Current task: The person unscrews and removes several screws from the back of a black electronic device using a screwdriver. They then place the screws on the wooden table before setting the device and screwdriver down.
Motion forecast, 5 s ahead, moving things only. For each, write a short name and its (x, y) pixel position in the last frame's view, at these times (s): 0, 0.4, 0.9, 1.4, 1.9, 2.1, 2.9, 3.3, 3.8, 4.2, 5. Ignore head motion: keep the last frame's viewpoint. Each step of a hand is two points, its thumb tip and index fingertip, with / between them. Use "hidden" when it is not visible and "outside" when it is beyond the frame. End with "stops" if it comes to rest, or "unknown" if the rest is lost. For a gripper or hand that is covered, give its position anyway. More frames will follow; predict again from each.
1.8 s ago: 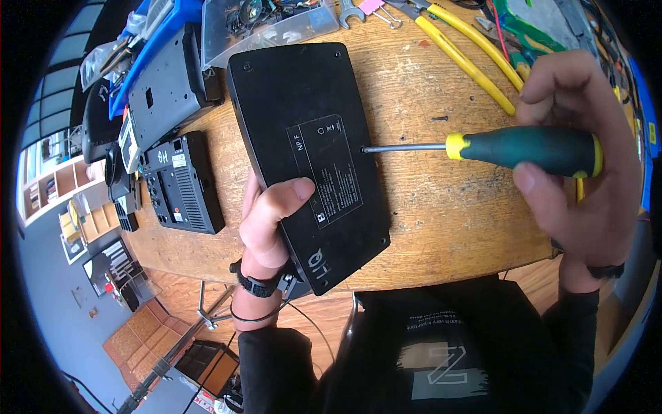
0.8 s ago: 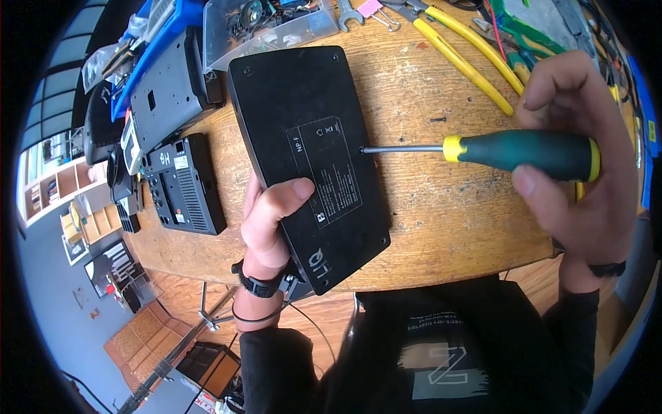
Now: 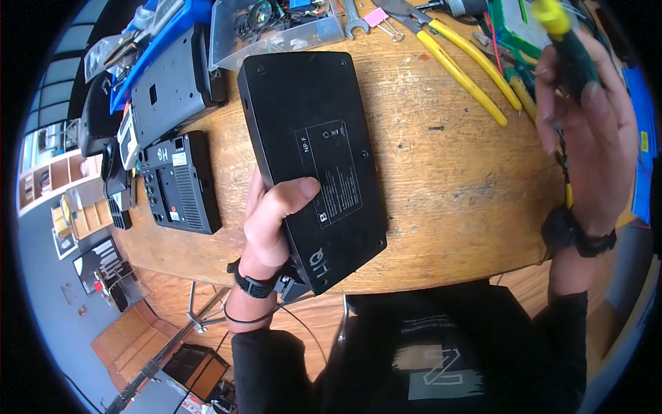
black electronic device marked LQ: (314, 171) (317, 174) (318, 177) (321, 177) (324, 178) (322, 176) (287, 190) (301, 199) (321, 217) (319, 220) (322, 215)
green and yellow screwdriver: (559, 31) (397, 141) (381, 154) (377, 156) (457, 120) (451, 124) (440, 142) (418, 135) (480, 81) (490, 130) (465, 129)
small black screw: (364, 154) (369, 163) (397, 152) (422, 142) (444, 134) (436, 131) (428, 126) stops
small black screw: (343, 62) (346, 70) (347, 77) (353, 75) (356, 76) (353, 70) (292, 87) (311, 100) (355, 125) (351, 129) (356, 135)
small black screw: (261, 68) (273, 73) (281, 72) (282, 73) (287, 74) (273, 75) (197, 142) (215, 147) (266, 140) (271, 156) (281, 165)
small black screw: hidden hidden hidden hidden hidden hidden (260, 234) (274, 241) (296, 249) (304, 259) (312, 261)
left hand: (302, 188)/(326, 135) (317, 196)/(338, 160) (323, 201)/(338, 168) (324, 203)/(337, 169) (326, 207)/(339, 163) (312, 205)/(332, 143) (178, 164)/(298, 107) (190, 158)/(299, 102) (254, 149)/(327, 113) (270, 180)/(334, 116) (287, 187)/(339, 126)
right hand: (551, 84)/(539, 50) (392, 174)/(406, 154) (378, 175)/(384, 157) (385, 175)/(390, 158) (459, 141)/(466, 135) (454, 140)/(462, 131) (439, 169)/(465, 149) (421, 159)/(451, 139) (492, 113)/(491, 89) (526, 112)/(503, 107) (500, 111)/(483, 113)

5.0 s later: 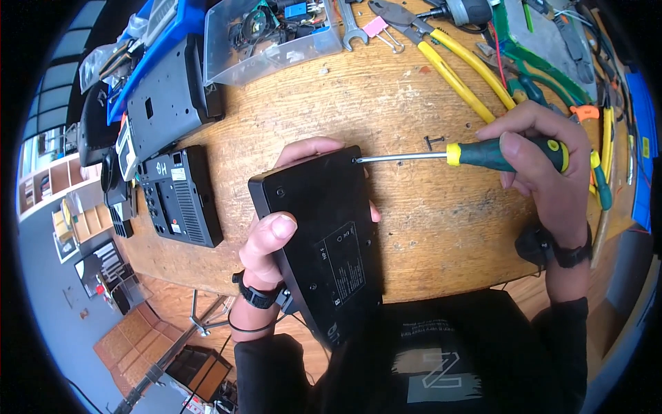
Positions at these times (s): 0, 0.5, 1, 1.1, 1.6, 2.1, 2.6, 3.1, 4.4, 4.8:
black electronic device marked LQ: (322, 241) (323, 247) (325, 252) (325, 252) (323, 252) stops
green and yellow screwdriver: (467, 154) (473, 181) (478, 179) (476, 171) (474, 182) (475, 184) (477, 180) (480, 179) (473, 181) (480, 151)
small black screw: (355, 160) (364, 172) (374, 182) (372, 181) (368, 180) (368, 181) (369, 179) (370, 180) (366, 174) (367, 175)
small black screw: (280, 193) (295, 201) (300, 204) (299, 205) (297, 203) (297, 201) (298, 201) (298, 199) (297, 196) (299, 194)
left hand: (287, 221)/(338, 146) (300, 236)/(346, 157) (303, 243)/(353, 164) (304, 243)/(354, 163) (303, 239)/(351, 161) (304, 236)/(351, 160) (304, 236)/(352, 160) (302, 232)/(352, 159) stops
right hand: (503, 138)/(485, 135) (499, 211)/(495, 168) (506, 193)/(500, 165) (507, 168)/(499, 153) (502, 210)/(501, 161) (504, 210)/(503, 137) (506, 202)/(506, 137) (500, 194)/(502, 138) (483, 194)/(481, 167) (481, 168)/(489, 150)

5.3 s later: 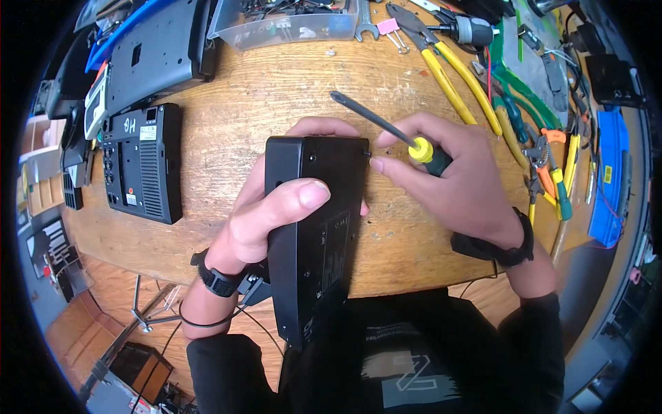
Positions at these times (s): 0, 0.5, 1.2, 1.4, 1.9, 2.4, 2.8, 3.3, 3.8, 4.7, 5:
green and yellow screwdriver: (423, 152) (407, 150) (398, 147) (447, 131) (458, 134) (485, 129) (498, 120) (482, 171) (471, 164) (473, 165) (474, 169)
small black screw: (367, 154) (367, 153) (367, 155) (400, 144) (428, 137) (414, 145) stops
left hand: (317, 191)/(354, 137) (322, 195)/(356, 142) (327, 201)/(355, 139) (318, 194)/(350, 136) (327, 189)/(351, 135) (322, 189)/(351, 135) (323, 187)/(352, 134) (329, 196)/(357, 136) stops
right hand: (381, 167)/(390, 148) (377, 163)/(390, 150) (375, 164)/(390, 154) (416, 151)/(421, 145) (441, 144)/(453, 141) (473, 150)/(476, 124) (529, 158)/(517, 105) (522, 162)/(515, 150) (513, 159)/(510, 149) (516, 171)/(514, 156) (511, 182)/(514, 160)

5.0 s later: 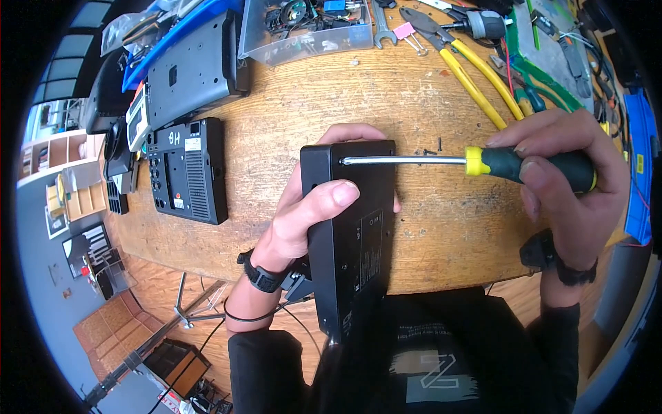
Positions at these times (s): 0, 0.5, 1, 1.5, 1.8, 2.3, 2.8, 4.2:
green and yellow screwdriver: (484, 161) (483, 163) (484, 164) (484, 164) (483, 171) (485, 178) (487, 175) (489, 172)
right hand: (521, 171)/(523, 150) (526, 174)/(525, 152) (535, 161)/(524, 143) (542, 153)/(524, 140) (540, 150)/(521, 144) (524, 208)/(539, 108) (542, 181)/(550, 102) (536, 184)/(533, 109)

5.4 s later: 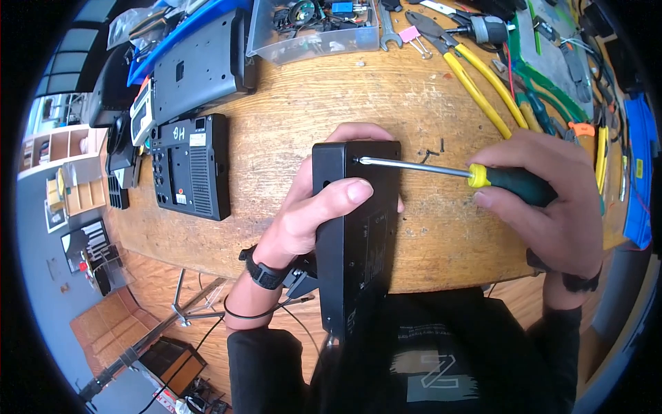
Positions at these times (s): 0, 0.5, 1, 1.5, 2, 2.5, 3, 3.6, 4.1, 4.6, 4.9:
black electronic device marked LQ: (356, 234) (355, 236) (355, 238) (355, 241) (355, 245) (357, 245) (358, 239) (355, 239) (346, 240) (320, 196) (309, 176)
green and yellow screwdriver: (483, 176) (485, 181) (485, 172) (489, 157) (411, 173) (409, 160) (469, 144) (476, 131) (480, 121) (468, 140) (468, 149)
small black screw: (357, 159) (358, 160) (361, 159) (365, 160) (362, 161) (410, 154) (441, 149) (437, 154) stops
small black screw: hidden hidden hidden hidden hidden hidden hidden (337, 254) (317, 238) (287, 190) (283, 174)
left hand: (365, 187)/(388, 140) (365, 186)/(388, 140) (367, 188)/(390, 142) (371, 188)/(391, 143) (377, 207)/(383, 138) (377, 200)/(382, 142) (374, 196)/(388, 142) (333, 167)/(382, 128) (302, 159)/(375, 129) (222, 121)/(317, 84) (224, 99)/(302, 48)
right hand: (482, 197)/(480, 165) (485, 200)/(489, 166) (479, 194)/(486, 160) (457, 166)/(467, 146) (381, 180)/(379, 154) (384, 170)/(392, 156) (454, 153)/(463, 146) (457, 140)/(467, 136) (463, 144)/(463, 123) (472, 178)/(459, 121) (495, 194)/(486, 133)

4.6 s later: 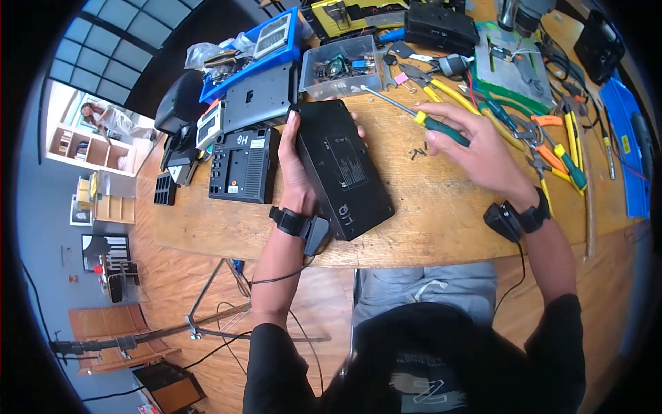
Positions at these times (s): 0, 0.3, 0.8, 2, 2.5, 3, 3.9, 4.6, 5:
black electronic device marked LQ: (340, 168) (334, 151) (351, 160) (350, 153) (350, 153) (352, 158) stops
green and yellow screwdriver: (424, 120) (416, 116) (421, 145) (425, 148) (423, 149) (422, 146) (428, 152) stops
small black screw: (320, 161) (319, 149) (344, 159) (350, 157) (349, 158) (351, 153) stops
left hand: (290, 110)/(341, 103) (296, 95)/(334, 84) (332, 97)/(376, 105) (338, 101)/(380, 121) (338, 100)/(380, 121) (348, 103)/(378, 125) (345, 102)/(376, 120) stops
right hand: (429, 140)/(419, 113) (440, 139)/(425, 107) (440, 144)/(433, 135) (442, 137)/(437, 139) (439, 139)/(436, 139) (442, 159)/(445, 130) (450, 155)/(459, 112) (450, 167)/(461, 117) (447, 160)/(454, 113)

